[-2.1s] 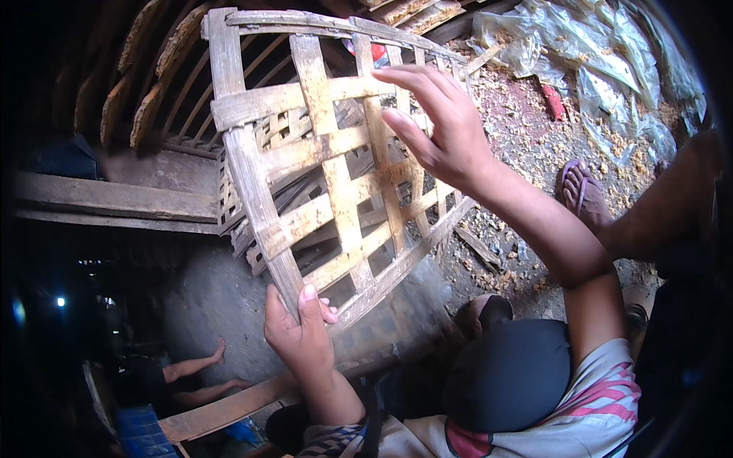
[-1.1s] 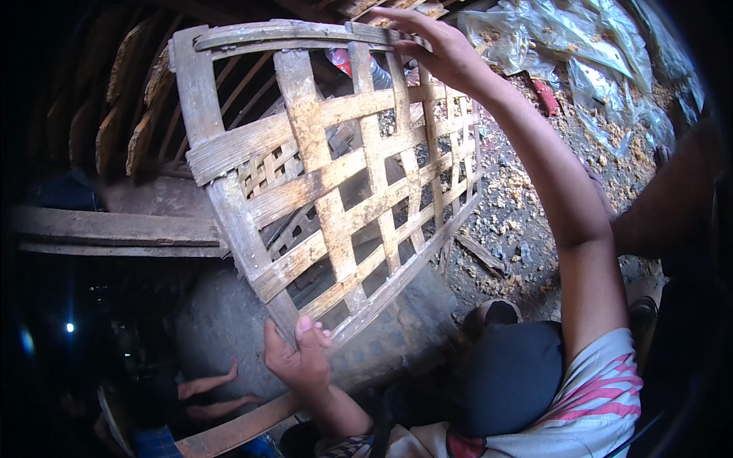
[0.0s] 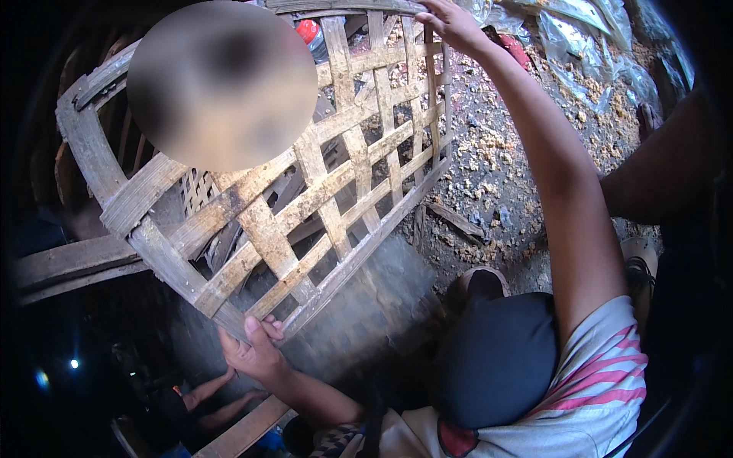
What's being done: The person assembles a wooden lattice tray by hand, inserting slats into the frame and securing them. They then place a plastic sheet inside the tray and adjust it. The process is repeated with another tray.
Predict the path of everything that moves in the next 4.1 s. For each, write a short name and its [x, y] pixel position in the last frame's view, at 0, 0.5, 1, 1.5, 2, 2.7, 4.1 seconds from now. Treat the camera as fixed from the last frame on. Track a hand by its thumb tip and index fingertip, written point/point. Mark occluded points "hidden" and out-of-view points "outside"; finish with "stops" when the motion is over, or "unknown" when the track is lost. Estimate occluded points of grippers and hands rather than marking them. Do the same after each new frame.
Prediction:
woven bamboo lattice tray: [295, 158] [293, 198] [297, 325] [330, 333] [339, 312] stops
left hand: [245, 311]/[235, 298] [232, 301]/[227, 292] [246, 375]/[249, 375] [299, 383]/[304, 385] [318, 361]/[305, 358] [281, 333]/[277, 322] [377, 227]/[371, 179]
right hand: [423, 15]/outside [451, 60]/[445, 70] [384, 234]/[379, 215] [362, 280]/[371, 262] [404, 272]/[399, 251] [433, 153]/[431, 149] [454, 6]/outside

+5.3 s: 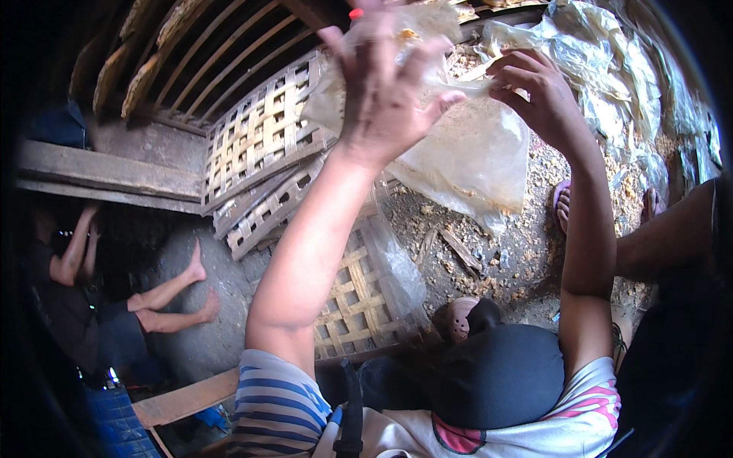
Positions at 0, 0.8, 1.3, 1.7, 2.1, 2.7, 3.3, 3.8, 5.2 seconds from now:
translucent plastic sheet: [452, 137] [469, 131] [448, 138] [446, 157] [448, 147] [447, 138] [450, 140] [431, 129] [443, 192]
left hand: outside [441, 10]/[439, 19] [449, 16]/[437, 8] [474, 23]/[463, 23] [451, 16]/[433, 20] outside [394, 20]/[395, 20] [353, 19]/[368, 4] [428, 173]/[411, 134]
right hand: [499, 91]/[497, 81] [493, 76]/outside [527, 20]/outside [443, 51]/[431, 9] [472, 39]/outside [473, 45]/[470, 33] [490, 93]/[487, 93] [469, 96]/[472, 98] [464, 151]/[462, 142]

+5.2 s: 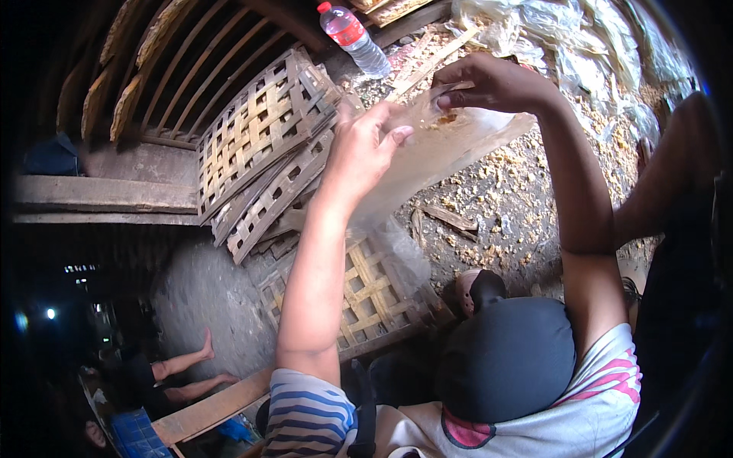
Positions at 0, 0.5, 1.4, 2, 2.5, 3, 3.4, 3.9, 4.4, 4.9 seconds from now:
translucent plastic sheet: [429, 149] [444, 174] [443, 157] [446, 144] [443, 156] [427, 197] [433, 198] [428, 181] [362, 223] [355, 226]
left hand: [412, 131]/[389, 96] [424, 122]/[420, 119] [385, 127]/[379, 130] [409, 108]/[406, 112] [412, 106]/[402, 100] [397, 137]/[406, 146] [399, 154]/[406, 165] [412, 171]/[412, 165] [418, 163]/[423, 155] [416, 168]/[403, 145]
right hand: [443, 105]/[442, 99] [440, 135]/[418, 112] [474, 100]/[473, 89] [476, 85]/[459, 75] [441, 92]/[434, 80] [445, 171]/[419, 120] [457, 105]/[448, 90] [425, 121]/[422, 112] [451, 112]/[418, 73] [451, 136]/[444, 109]

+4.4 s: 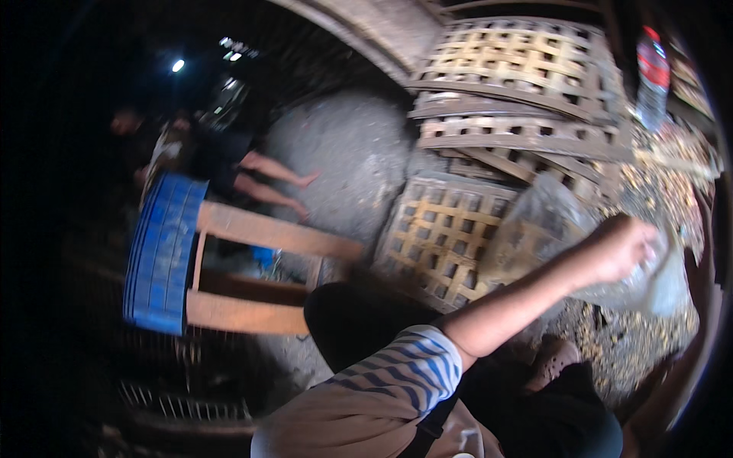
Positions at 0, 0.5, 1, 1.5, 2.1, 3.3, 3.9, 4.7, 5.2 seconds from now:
translucent plastic sheet: [567, 240] [563, 239] [561, 245] [602, 258] [634, 254] [697, 195] [713, 262] [713, 223] [703, 207]
left hand: [647, 253]/[653, 249] [649, 260]/[657, 233] [651, 241]/[655, 236] [628, 223]/[641, 211] [648, 197]/[655, 203] unknown
right hand: [683, 233]/[693, 182] [673, 256]/[685, 229] [694, 263]/[699, 232] [673, 234]/[682, 214] [683, 262]/[681, 250] unknown

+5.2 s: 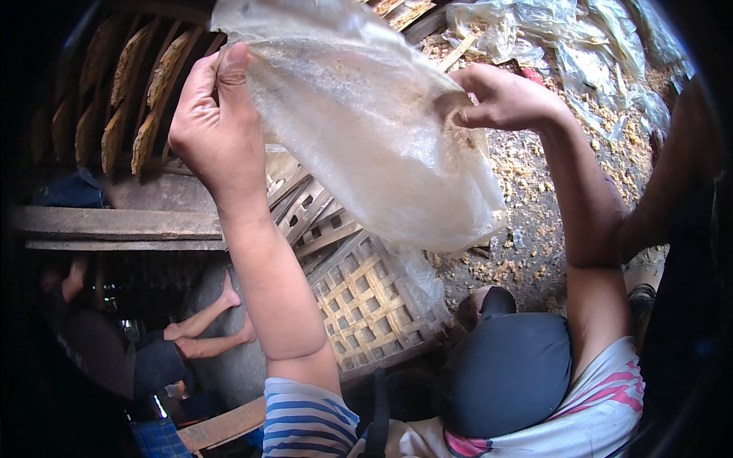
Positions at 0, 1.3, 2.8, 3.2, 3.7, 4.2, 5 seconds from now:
translucent plastic sheet: [372, 132] [452, 191] [431, 186] [445, 164] [406, 172] [410, 161] [410, 157]
left hand: [250, 46]/[240, 51] [389, 145]/[396, 143] [422, 126]/[441, 123] [404, 132]/[414, 118] [370, 81]/[368, 79] [344, 75]/[339, 81] [413, 82]/[365, 9]
right hand: [437, 132]/[433, 108] [430, 141]/[427, 130] [428, 132]/[392, 61] [437, 88]/[415, 36] [449, 125]/[434, 99] [472, 116]/[471, 99] [441, 73]/[430, 41]

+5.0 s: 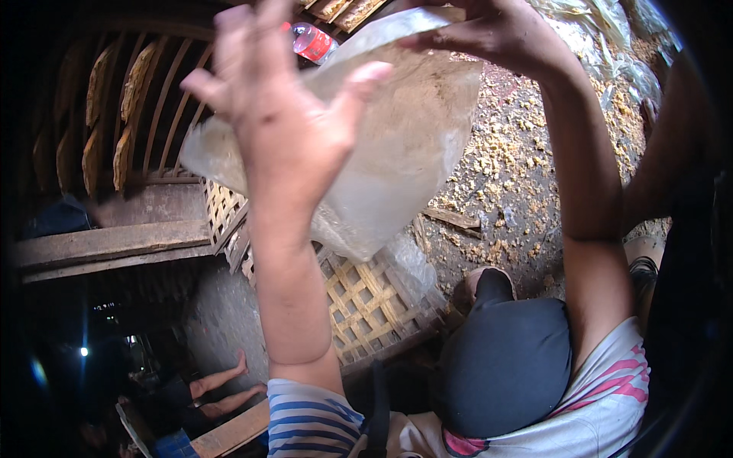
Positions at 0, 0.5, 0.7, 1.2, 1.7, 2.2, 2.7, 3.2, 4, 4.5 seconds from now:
translucent plastic sheet: [378, 143] [334, 111] [335, 115] [295, 223] [316, 322] [341, 309] [345, 308] [349, 301] stops
woven bamboo lattice tray: [227, 212] [227, 212] [227, 212] [227, 212] [227, 212] [227, 212] [227, 212] [227, 212] [184, 251] [170, 261]
left hand: [371, 61]/outside [216, 42]/[215, 40] [170, 70]/[175, 56] [134, 281]/[141, 264] [243, 361]/[241, 362] [303, 363]/[303, 360] [295, 362]/[299, 354] [319, 360]/[315, 357] [320, 363]/[308, 361] [308, 361]/[301, 356]
right hand: [404, 48]/[389, 16] [456, 62]/[450, 53] [437, 89]/outside [425, 130]/[429, 108] [377, 353]/[359, 356] [413, 326]/[388, 335] [415, 296]/[379, 293] [429, 286]/[413, 270] [298, 175]/[268, 166] [246, 164]/[240, 159]

